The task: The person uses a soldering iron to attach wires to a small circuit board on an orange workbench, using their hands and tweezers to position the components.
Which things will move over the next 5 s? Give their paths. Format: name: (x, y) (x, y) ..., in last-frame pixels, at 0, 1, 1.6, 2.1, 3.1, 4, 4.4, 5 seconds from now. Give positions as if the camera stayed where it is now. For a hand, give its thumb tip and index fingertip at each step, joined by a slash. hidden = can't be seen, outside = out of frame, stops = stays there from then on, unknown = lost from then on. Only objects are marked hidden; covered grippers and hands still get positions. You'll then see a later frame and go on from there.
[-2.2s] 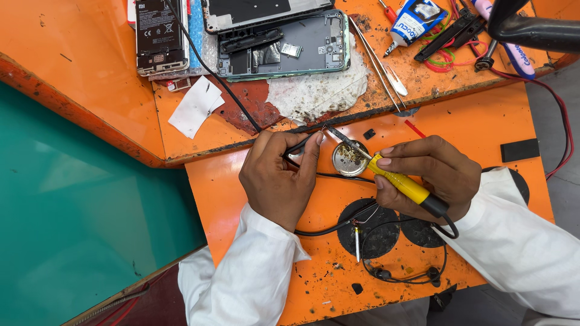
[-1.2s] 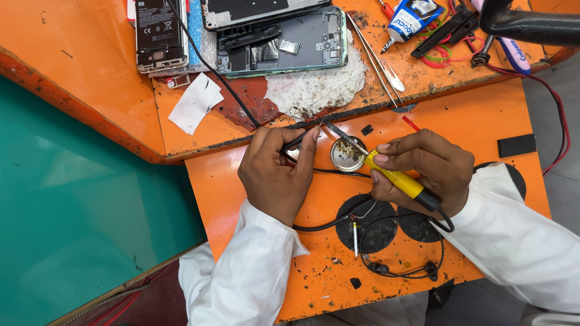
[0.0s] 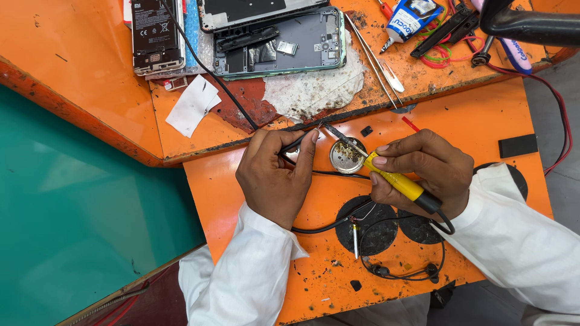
yellow-handled soldering iron: (394, 177) (394, 177) (419, 180) (412, 185) (407, 186) (415, 184) stops
right hand: (372, 172)/(381, 161) (373, 173)/(382, 161) (396, 170)/(408, 160) (391, 175)/(399, 166) (387, 174)/(395, 168) (396, 171)/(401, 162) (391, 174)/(399, 166) (395, 171)/(402, 165)

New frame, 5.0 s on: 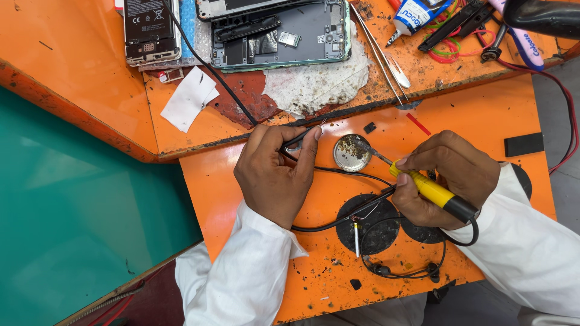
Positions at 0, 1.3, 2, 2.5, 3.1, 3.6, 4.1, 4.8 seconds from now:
yellow-handled soldering iron: (421, 184) (455, 140) (418, 166) (416, 163) (411, 168) stops
right hand: (402, 170)/(410, 165) (480, 125)/(455, 143) (398, 167)/(411, 150) (395, 163)/(409, 148) (388, 169)/(402, 153) (387, 172)/(400, 154) (395, 171)/(409, 151) (390, 172)/(406, 154)

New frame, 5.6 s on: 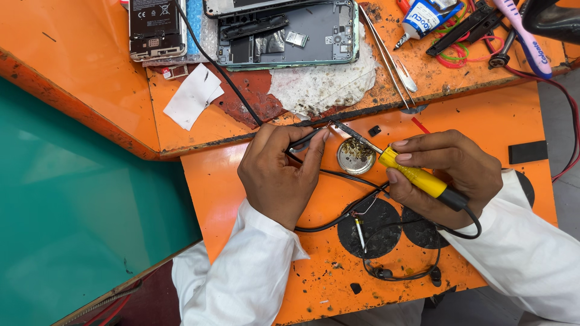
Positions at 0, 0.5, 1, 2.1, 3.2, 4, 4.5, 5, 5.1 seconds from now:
black neckband earphones: (311, 230) (311, 230) (310, 230) (314, 233) (298, 226) (298, 226) (314, 228) stops
left hand: (322, 133)/(307, 135) (322, 134)/(307, 135) (323, 134)/(307, 136) (324, 144)/(302, 126) (376, 244)/(350, 222) (345, 178)/(315, 155) (316, 136)/(315, 124) stops
right hand: (390, 173)/(402, 156) (391, 173)/(405, 158) (390, 177)/(400, 159) (390, 175)/(400, 159) (376, 173)/(393, 161) (386, 178)/(398, 161) (393, 173)/(402, 157) (392, 170)/(401, 154) (391, 168)/(400, 152)

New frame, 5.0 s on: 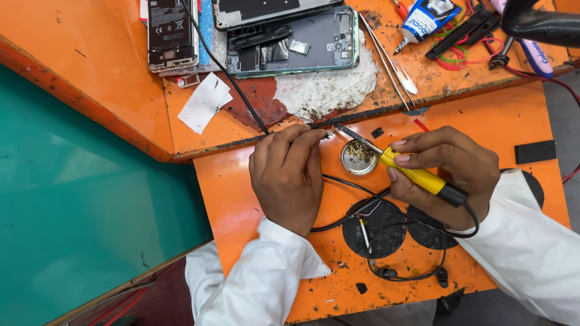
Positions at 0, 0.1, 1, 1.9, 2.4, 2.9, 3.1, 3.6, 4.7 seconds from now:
yellow-handled soldering iron: (412, 170) (412, 170) (412, 171) (433, 188) (424, 183) (419, 186) (423, 191) (424, 194) (422, 199)
black neckband earphones: (317, 229) (317, 230) (317, 231) (316, 231) (317, 232) (320, 242) stops
left hand: (316, 142)/(320, 132) (315, 142)/(320, 131) (313, 145)/(324, 132) (310, 152)/(325, 135) (314, 154)/(328, 140) (359, 179)/(346, 138) (358, 179)/(344, 141) stops
right hand: (392, 173)/(400, 157) (391, 171)/(399, 155) (392, 174)/(400, 156) (412, 173)/(420, 167) (402, 172)/(411, 163) (398, 174)/(405, 169) (403, 178)/(412, 173) (400, 179)/(415, 177) (402, 185)/(413, 182)

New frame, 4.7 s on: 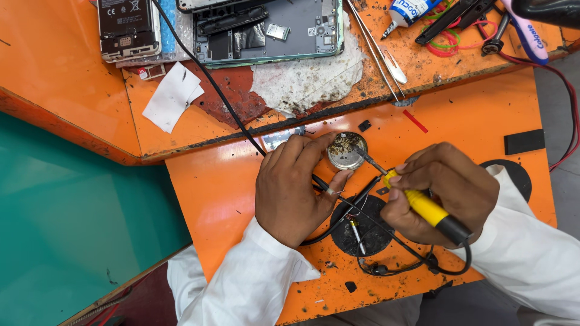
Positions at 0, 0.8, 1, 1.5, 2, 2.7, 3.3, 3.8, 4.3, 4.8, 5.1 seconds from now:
yellow-handled soldering iron: (414, 197) (406, 203) (405, 203) (402, 199) (404, 200) (407, 196) (409, 197) (461, 175) (460, 136) (470, 142) (435, 162)
black neckband earphones: (308, 242) (308, 243) (308, 243) (308, 241) (308, 241) (308, 242) (307, 242) (309, 241) (318, 235) (307, 235) (308, 236)
left hand: (348, 174)/(330, 135) (349, 173)/(330, 134) (349, 174)/(331, 135) (349, 174)/(332, 134) (349, 175)/(329, 134) (349, 176)/(330, 135) (349, 175)/(331, 136) (347, 174)/(328, 129) (318, 176)/(313, 143) (310, 141)/(303, 136) (308, 136)/(303, 128)
right hand: (393, 181)/(405, 178) (385, 189)/(396, 188) (384, 185)/(396, 187) (380, 187)/(392, 184) (382, 187)/(392, 184) (386, 184)/(397, 181) (388, 184)/(399, 183) (437, 168)/(441, 164) (498, 113)/(460, 140) (488, 142)/(469, 130) (415, 161)/(436, 142)

